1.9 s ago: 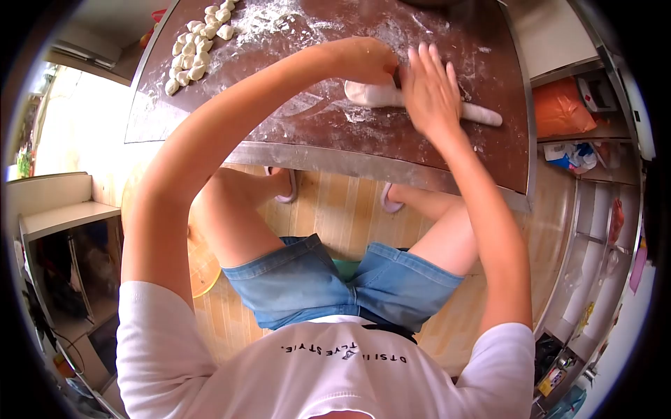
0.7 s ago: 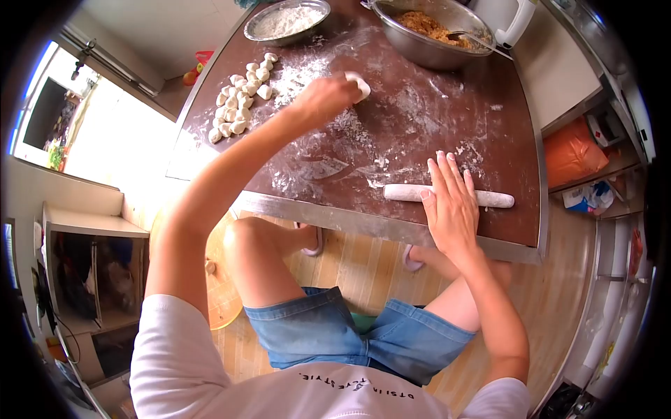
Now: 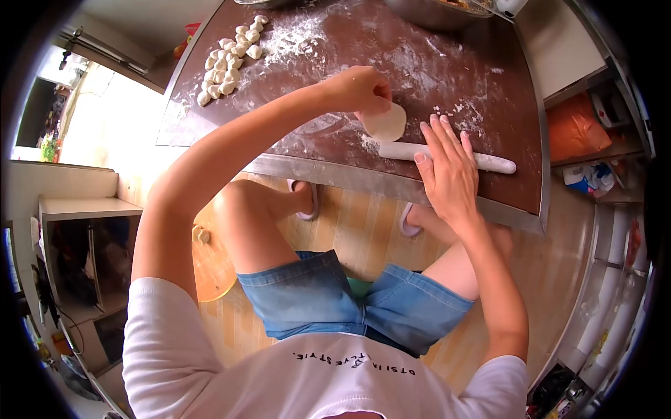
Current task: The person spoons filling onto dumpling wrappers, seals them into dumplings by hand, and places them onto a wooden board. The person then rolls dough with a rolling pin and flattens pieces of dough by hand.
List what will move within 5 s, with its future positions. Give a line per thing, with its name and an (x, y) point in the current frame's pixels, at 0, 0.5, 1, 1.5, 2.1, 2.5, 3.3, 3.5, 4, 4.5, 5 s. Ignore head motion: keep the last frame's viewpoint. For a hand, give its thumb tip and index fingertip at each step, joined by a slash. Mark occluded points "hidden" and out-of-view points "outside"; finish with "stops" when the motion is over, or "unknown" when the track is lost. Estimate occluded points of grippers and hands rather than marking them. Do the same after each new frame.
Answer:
white rolling pin: (448, 157) (445, 160) (444, 161) (445, 160) (445, 160) (443, 151) (446, 148) (447, 139) (447, 124) (444, 153) (443, 154)
thin dumpling wrapper: (384, 122) (378, 118) (367, 95) (378, 108) (392, 122) (390, 121) (388, 115) (383, 118) (382, 108) (382, 120) (383, 117)
left hand: (385, 110)/(381, 105) (366, 136)/(388, 110) (358, 140)/(381, 100) (376, 101)/(375, 83) (396, 116)/(399, 114) (397, 109)/(401, 105) (394, 107)/(400, 99) (394, 112)/(402, 104) (395, 106)/(400, 96) stops
right hand: (419, 154)/(429, 126) (418, 158)/(426, 130) (418, 161)/(425, 133) (418, 157)/(423, 133) (420, 153)/(425, 129) (419, 124)/(432, 101) (418, 119)/(434, 98) (419, 104)/(434, 84) (418, 88)/(434, 71) (415, 137)/(432, 115) (420, 136)/(431, 114)

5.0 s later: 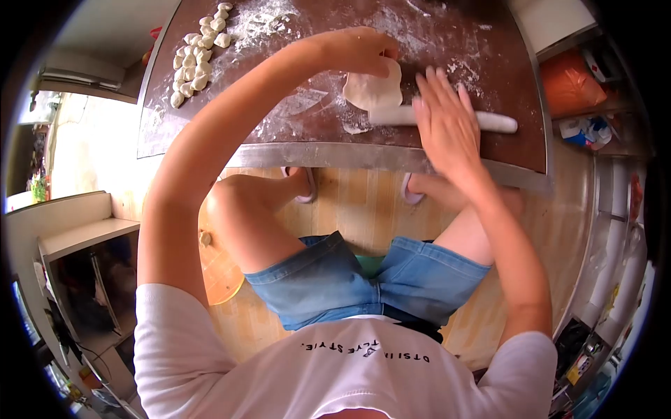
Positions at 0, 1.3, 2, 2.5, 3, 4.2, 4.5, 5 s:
white rolling pin: (443, 118) (438, 90) (440, 113) (437, 90) (439, 102) (438, 106) (435, 92) (434, 116)
right hand: (416, 101)/(424, 77) (404, 49)/(418, 33) (410, 91)/(419, 68) (409, 49)/(421, 34) (408, 74)/(420, 53) (404, 78)/(418, 60) (403, 49)/(417, 35) (395, 105)/(409, 76)

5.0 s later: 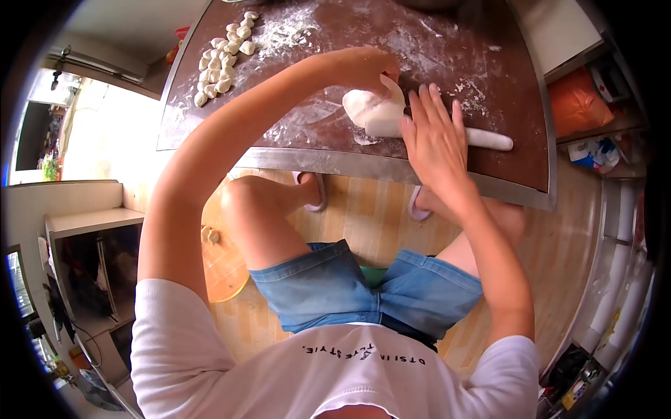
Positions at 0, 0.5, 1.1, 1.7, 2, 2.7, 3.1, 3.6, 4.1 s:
white rolling pin: (440, 133) (440, 152) (437, 145) (476, 115) stops
thin dumpling wrapper: (373, 105) (465, 56) stops
small dough piece: hidden hidden (272, 34) (296, 95) (270, 36) (253, 70) (268, 57) (285, 49) (302, 41)
left hand: (386, 94)/(389, 82) (351, 11)/(348, 9) (280, 33)/(276, 28) (260, 63)/(250, 51) (191, 102)/(190, 96) (188, 101)/(187, 94) (191, 100)/(192, 94) (185, 97)/(191, 89) (155, 129)/(154, 121)
right hand: (403, 120)/(418, 94) (443, 166)/(442, 140) (444, 157)/(442, 133) (391, 94)/(380, 60) (296, 33)/(286, 23) (287, 71)/(280, 57) (291, 56)/(293, 45) (264, 46)/(277, 12) (317, 40)/(314, 35)

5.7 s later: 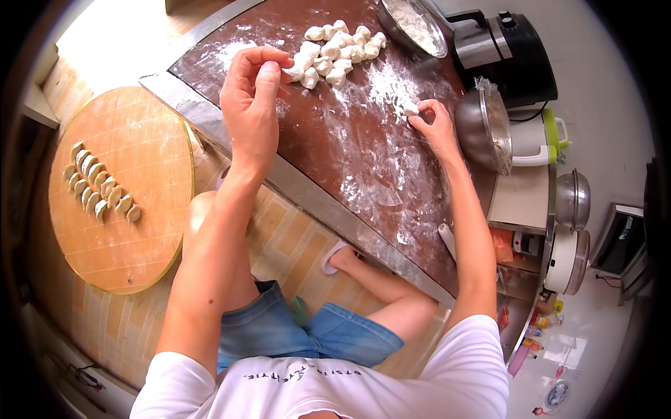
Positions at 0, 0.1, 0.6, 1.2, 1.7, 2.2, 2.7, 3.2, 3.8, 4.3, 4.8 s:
small dough piece: (411, 108) (410, 107) (406, 172) (450, 170) stops
small dough piece: (335, 76) (335, 76) (335, 76) (335, 76) (335, 76) (358, 121) (343, 104) (353, 109) (360, 141) (390, 186) (410, 220)
left hand: (274, 62)/(283, 57) (275, 64)/(284, 59) (278, 66)/(289, 60) (292, 65)/(305, 59) (249, 61)/(259, 54) (265, 64)/(275, 57) (261, 63)/(273, 55) (266, 62)/(277, 56) (270, 64)/(281, 58) (278, 70)/(292, 63) (262, 63)/(276, 53)
right hand: (409, 117)/(418, 110) (408, 116)/(417, 110) (409, 179)/(407, 169) (416, 122)/(423, 104) (370, 108)/(372, 99) (364, 108)/(367, 95) (351, 109)/(355, 90) (353, 123)/(353, 106) (360, 144)/(361, 130) (383, 181)/(402, 139) (425, 191)/(426, 175)

